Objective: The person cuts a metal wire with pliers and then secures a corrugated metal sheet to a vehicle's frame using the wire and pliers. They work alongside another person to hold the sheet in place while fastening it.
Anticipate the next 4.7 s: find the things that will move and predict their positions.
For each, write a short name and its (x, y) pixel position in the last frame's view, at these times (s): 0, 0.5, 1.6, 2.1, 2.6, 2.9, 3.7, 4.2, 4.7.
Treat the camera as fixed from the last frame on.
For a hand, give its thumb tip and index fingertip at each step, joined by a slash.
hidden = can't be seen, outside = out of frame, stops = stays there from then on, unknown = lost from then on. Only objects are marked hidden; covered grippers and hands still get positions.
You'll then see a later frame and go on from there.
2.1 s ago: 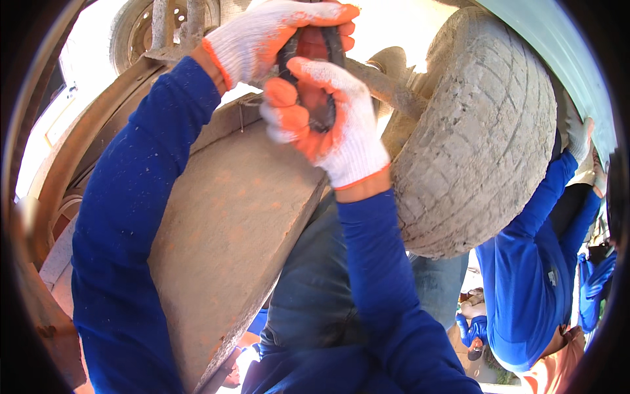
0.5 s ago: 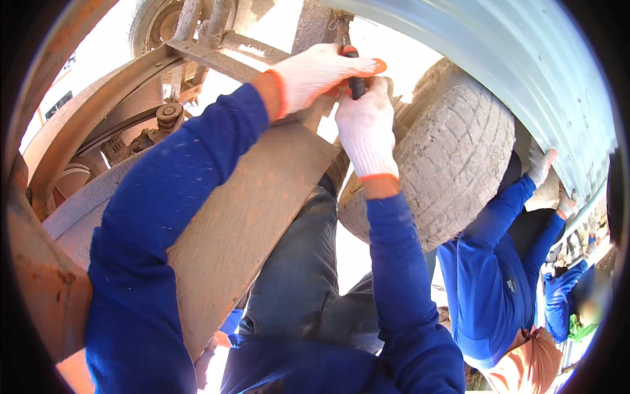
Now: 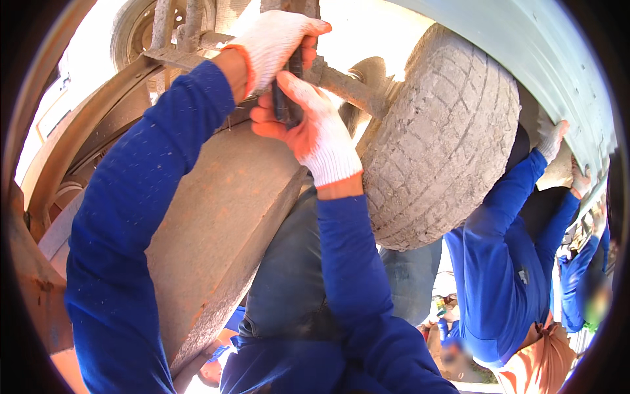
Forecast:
pliers with red and black handles: (292, 67) (283, 76) (316, 47) (293, 73) (289, 66) (288, 64) (318, 50) (280, 70) (283, 53)
left hand: (335, 27)/(313, 48) (323, 35)/(311, 52) (331, 21)/(327, 40) (328, 27)/(320, 51) (323, 33)/(326, 46) (323, 38)/(325, 44) (335, 29)/(328, 52) (315, 42)/(314, 53) (305, 27)/(321, 42)
right hand: (290, 72)/(275, 77) (283, 77)/(264, 85) (282, 93)/(311, 84) (304, 64)/(266, 70) (294, 73)/(263, 87) (312, 57)/(255, 67) (292, 82)/(323, 78) (302, 75)/(258, 91) (273, 66)/(256, 68)

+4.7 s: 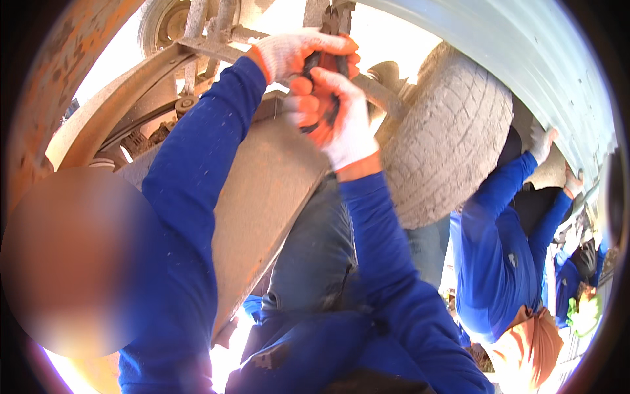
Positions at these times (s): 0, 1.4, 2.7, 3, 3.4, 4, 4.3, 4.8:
pliers with red and black handles: (329, 61) (325, 68) (340, 70) (340, 75) (353, 56) (363, 61) (340, 70) (337, 63)
left hand: (347, 41)/(356, 53) (353, 37)/(338, 57) (360, 44)/(337, 51) (358, 45)/(338, 47) (363, 43)/(361, 47) (372, 32)/(371, 45) (354, 28)/(357, 41) (357, 25)/(351, 42)
right hand: (323, 71)/(308, 71) (343, 80)/(311, 71) (321, 78)/(320, 84) (327, 81)/(322, 85) (336, 93)/(335, 93) (329, 82)/(362, 69) (348, 73)/(335, 70) (353, 60)/(319, 70)

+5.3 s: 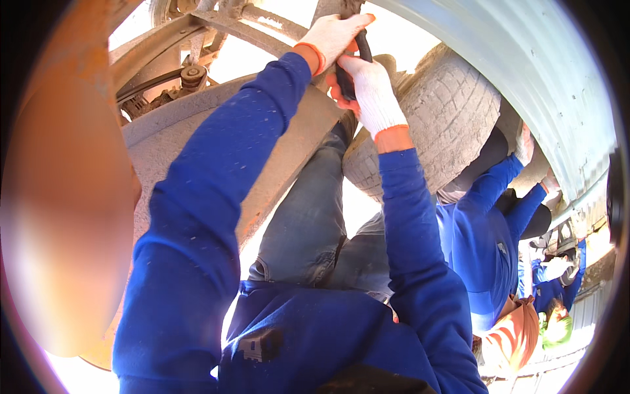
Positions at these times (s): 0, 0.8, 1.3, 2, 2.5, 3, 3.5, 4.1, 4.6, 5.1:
pliers with red and black handles: (354, 45) (352, 50) (354, 45) (341, 54) (348, 45) (341, 48) (351, 44) (351, 41) (343, 48) (323, 53)
left hand: (372, 24)/(359, 41) (364, 37)/(355, 43) (378, 38)/(375, 36) (370, 19)/(364, 34) (375, 23)/(371, 30) (363, 16)/(366, 29) (359, 40)/(352, 38) (355, 47)/(350, 41) (354, 53)/(349, 47) (344, 47)/(340, 37)
right hand: (346, 61)/(344, 65) (336, 62)/(334, 67) (352, 79)/(373, 72) (359, 54)/(326, 53) (343, 51)/(330, 58) (331, 62)/(329, 64) (330, 61)/(353, 63) (326, 77)/(334, 71) (322, 76)/(335, 73) (322, 68)/(310, 72)

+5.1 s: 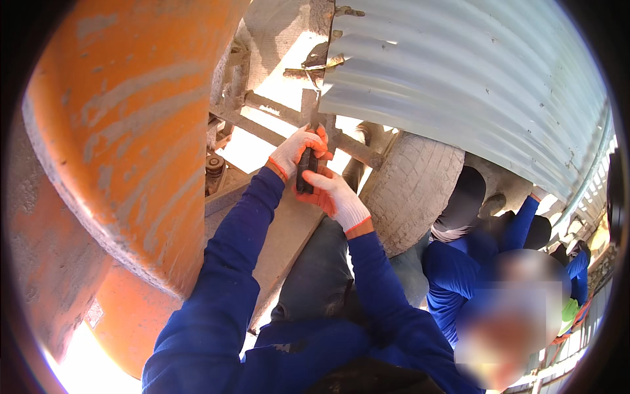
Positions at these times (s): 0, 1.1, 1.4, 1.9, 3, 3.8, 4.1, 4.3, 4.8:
pliers with red and black handles: (310, 153) (313, 150) (312, 143) (317, 142) (312, 142) (324, 136) (340, 119) (347, 120) (337, 153)
left hand: (324, 145)/(320, 136) (325, 127)/(326, 128) (324, 122)/(325, 121) (322, 117)/(314, 98) (314, 117)/(323, 105) (292, 106)/(298, 103) (320, 102)/(320, 95) (323, 102)/(307, 90) (318, 90)/(301, 61)
right hand: (310, 168)/(304, 166) (330, 153)/(312, 148) (327, 150)/(306, 141) (327, 148)/(307, 141) (336, 148)/(311, 129) (323, 147)/(320, 152) (343, 151)/(347, 146) (353, 145)/(366, 130) (325, 176)/(333, 166)

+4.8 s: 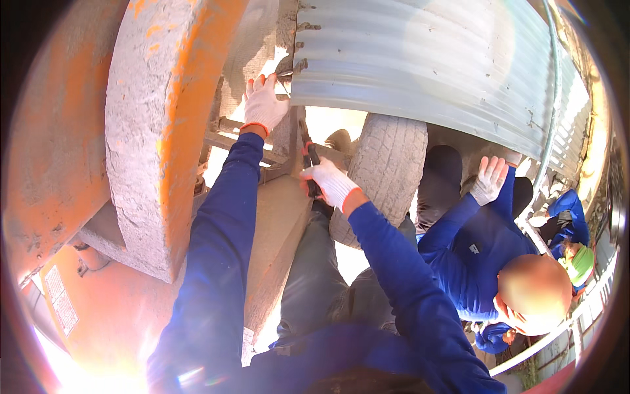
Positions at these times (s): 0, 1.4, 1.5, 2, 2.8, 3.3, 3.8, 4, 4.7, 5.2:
pliers with red and black handles: (309, 153) (405, 164) (425, 153) (428, 117) (422, 111) (391, 106) (365, 74) (367, 72) (380, 111) (393, 59)
corrugated metal sheet: (438, 64) (438, 64) (435, 50) (431, 48) (437, 52) (424, 45) (420, 52) (430, 45) (438, 55) (450, 54)
left hand: (285, 98)/(268, 74) (286, 66)/(275, 62) (298, 63)/(280, 63) (296, 54)/(288, 51) (280, 48)/(277, 45) (283, 51)/(276, 53) (277, 66)/(254, 58) (318, 104)/(318, 75) (317, 96)/(322, 73) (307, 99)/(317, 70)
right hand: (301, 174)/(307, 168) (387, 177)/(391, 162) (405, 163)/(411, 151) (417, 119)/(419, 119) (400, 116)/(401, 116) (389, 120)/(390, 118) (374, 90)/(374, 75) (379, 89)/(378, 75) (381, 127)/(385, 109) (399, 85)/(402, 68)

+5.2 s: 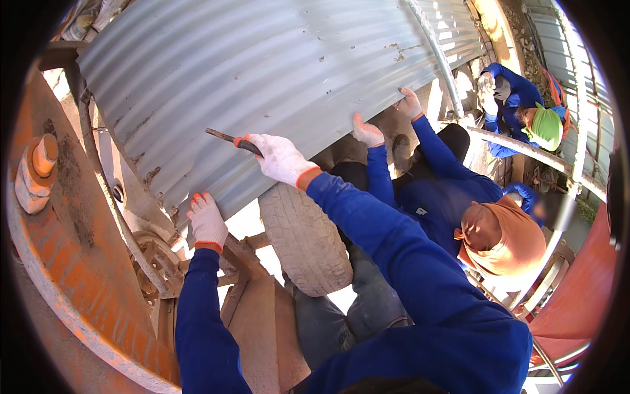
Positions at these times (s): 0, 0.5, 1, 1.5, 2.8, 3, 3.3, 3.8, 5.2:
pliers with red and black handles: (241, 144) (245, 158) (249, 154) (255, 161) (261, 199) (260, 199) (286, 178) (343, 179) (332, 184)
corrugated metal sheet: (285, 79) (275, 72) (270, 94) (270, 92) (274, 68) (284, 65) (298, 58) (273, 71) (266, 76)
left hand: (217, 221)/(204, 193) (221, 223)/(207, 196) (210, 230)/(196, 209) (207, 225)/(196, 209) (214, 223)/(198, 204) (212, 223)/(200, 207) (212, 223)/(199, 205) (218, 225)/(196, 205) (203, 219)/(195, 214)
right hand: (262, 161)/(254, 143) (265, 164)/(261, 159) (269, 162)/(260, 150) (272, 173)/(265, 159) (274, 215)/(272, 195) (272, 215)/(271, 195) (291, 197)/(299, 174) (336, 196)/(344, 182) (329, 193)/(329, 192)

